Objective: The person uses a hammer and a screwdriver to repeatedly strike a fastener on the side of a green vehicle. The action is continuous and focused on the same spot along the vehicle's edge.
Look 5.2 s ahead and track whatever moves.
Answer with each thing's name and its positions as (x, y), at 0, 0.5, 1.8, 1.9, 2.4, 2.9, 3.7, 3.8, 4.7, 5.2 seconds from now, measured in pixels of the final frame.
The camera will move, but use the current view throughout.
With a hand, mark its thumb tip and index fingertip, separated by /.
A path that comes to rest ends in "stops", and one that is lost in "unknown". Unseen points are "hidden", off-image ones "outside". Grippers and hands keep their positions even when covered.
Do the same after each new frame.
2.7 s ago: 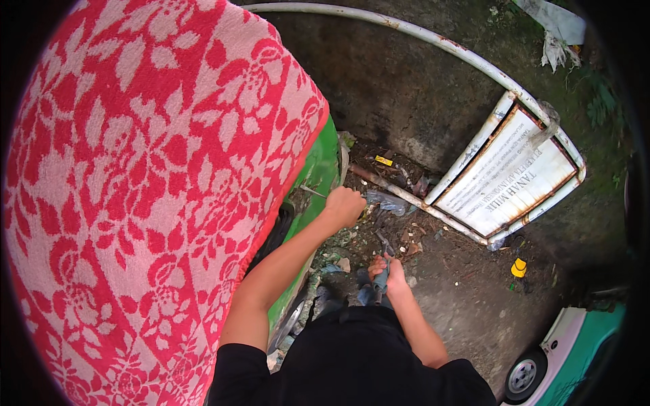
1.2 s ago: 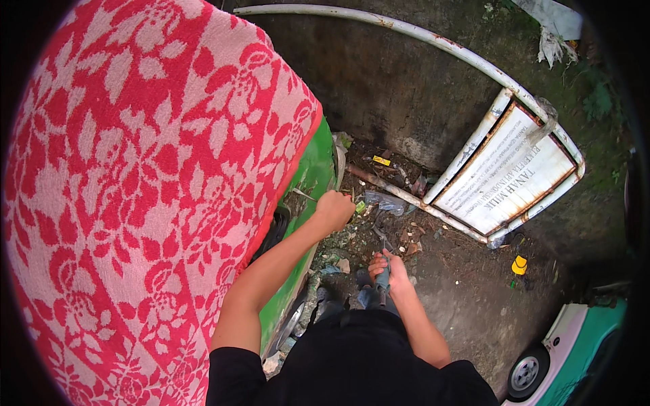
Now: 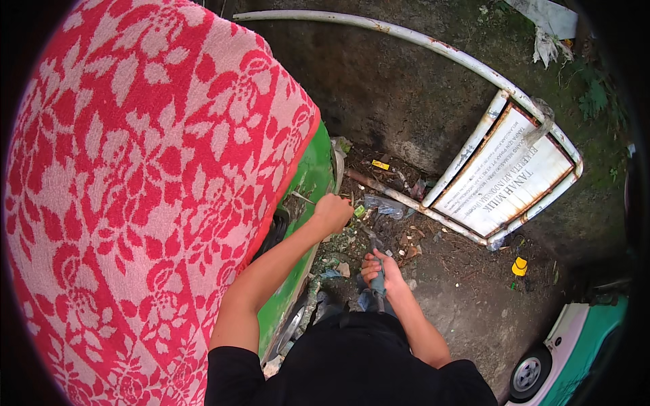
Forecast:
claw hammer with grey-blue grip: (378, 268) (382, 270) (385, 268) (379, 269) (370, 267) (384, 270) (394, 266) (396, 264) (392, 268) (392, 270)
left hand: (336, 224)/(337, 219) (337, 222)/(337, 218) (335, 222)/(336, 219) (335, 223)/(336, 219) (334, 222)/(336, 217) (349, 220)/(350, 213) (350, 224)/(349, 217) (354, 222)/(352, 214) (352, 219)/(349, 211) (338, 221)/(338, 216)
right hand: (377, 250)/(378, 258) (377, 253)/(377, 260) (380, 250)/(378, 257) (377, 251)/(375, 257) (368, 251)/(369, 259) (380, 252)/(380, 259) (391, 250)/(391, 256) (393, 249)/(393, 255) (387, 250)/(389, 257) (386, 249)/(388, 257)

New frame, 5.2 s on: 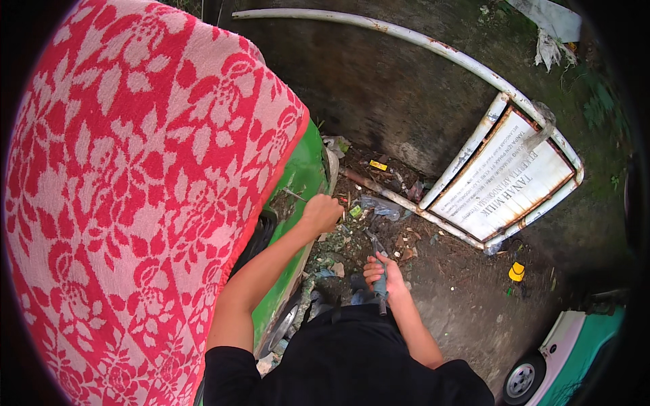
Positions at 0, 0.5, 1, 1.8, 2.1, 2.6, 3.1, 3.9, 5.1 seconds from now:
claw hammer with grey-blue grip: (382, 273) (372, 268) (373, 267) (372, 267) (371, 265) (380, 269) (371, 267) (373, 270) (390, 260)
right hand: (377, 252)/(378, 261) (367, 247)/(368, 256) (370, 248)/(369, 255) (368, 245)/(370, 253) (368, 244)/(370, 252) (374, 249)/(375, 256) (368, 249)/(367, 255) (366, 247)/(370, 253) (384, 242)/(385, 248)

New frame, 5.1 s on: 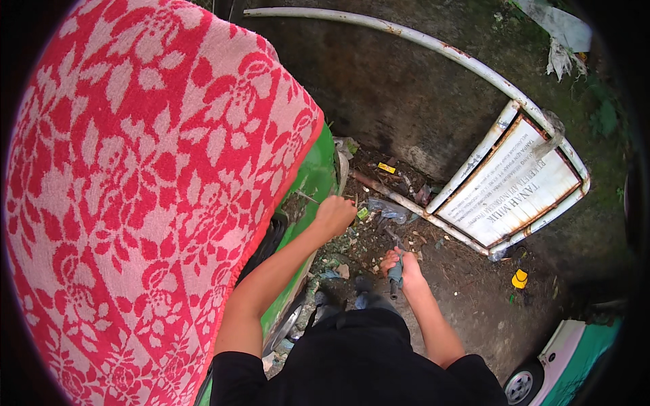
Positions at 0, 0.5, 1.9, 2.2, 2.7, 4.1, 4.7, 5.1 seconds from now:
claw hammer with grey-blue grip: (397, 265) (390, 267) (386, 272) (395, 274) (398, 262) (410, 252) (406, 245) (414, 238)
screwdriver with black handle: (326, 207) (328, 206) (325, 211) (336, 208) (333, 210) (335, 204) (335, 201) (337, 198)
left hand: (340, 221)/(340, 219) (342, 221)/(342, 217) (340, 223)/(341, 222) (356, 220)/(355, 215) (358, 222)/(355, 216) (353, 213)/(361, 203) (355, 209)/(361, 201) (355, 206)/(361, 197)
right hand: (391, 246)/(393, 253) (385, 252)/(386, 256) (379, 251)/(384, 258) (392, 255)/(393, 260) (396, 246)/(398, 251) (408, 233)/(407, 242) (401, 238)/(397, 235) (417, 226)/(407, 235)

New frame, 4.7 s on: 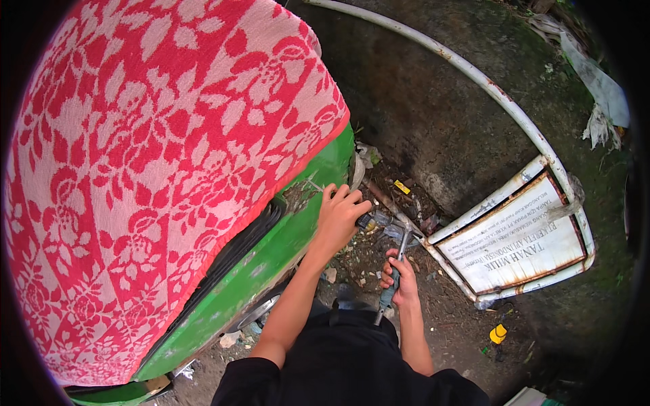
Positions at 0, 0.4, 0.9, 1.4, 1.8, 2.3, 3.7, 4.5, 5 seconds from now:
claw hammer with grey-blue grip: (396, 268) (405, 264) (399, 252) (425, 246) (419, 251) (417, 250) (367, 248) (357, 258) (352, 261)
screwdriver with black handle: (339, 203) (342, 201) (344, 197) (348, 194) (346, 194) (343, 196) (334, 217) (322, 215) (323, 217)
left hand: (357, 217)/(364, 211) (357, 214)/(365, 207) (359, 206)/(364, 202) (367, 203)/(370, 197) (364, 204)/(369, 196) (362, 205)/(368, 197) (337, 234)/(350, 222) (329, 200)/(329, 211) (337, 205)/(336, 215)
right hand: (393, 260)/(390, 255) (412, 252)/(399, 258) (404, 249)/(390, 258) (436, 245)/(418, 251) (436, 244)/(417, 252) (432, 242)/(414, 250) (352, 243)/(355, 238) (349, 243)/(350, 243) (347, 245)/(348, 247)

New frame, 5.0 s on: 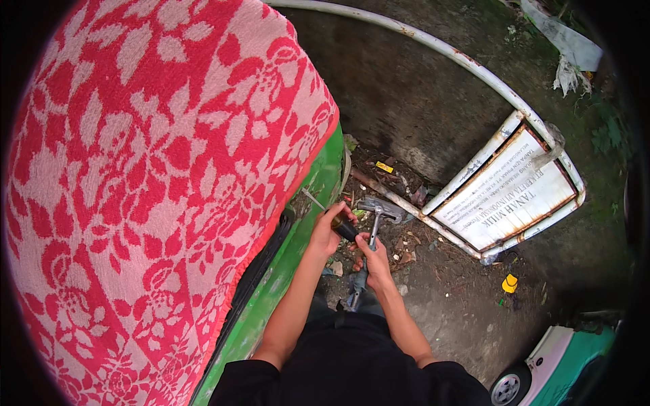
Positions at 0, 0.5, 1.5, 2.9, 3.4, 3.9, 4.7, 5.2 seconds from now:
claw hammer with grey-blue grip: (369, 251) (368, 253) (380, 282) (376, 288) (376, 285) (373, 281) (370, 283) (367, 281)
right hand: (360, 236)/(360, 238) (362, 233)/(361, 235) (392, 266)/(382, 267) (385, 273)/(380, 275) (385, 267)/(379, 272) (380, 263)/(375, 268) (376, 265)/(371, 269) (374, 259)/(370, 268)

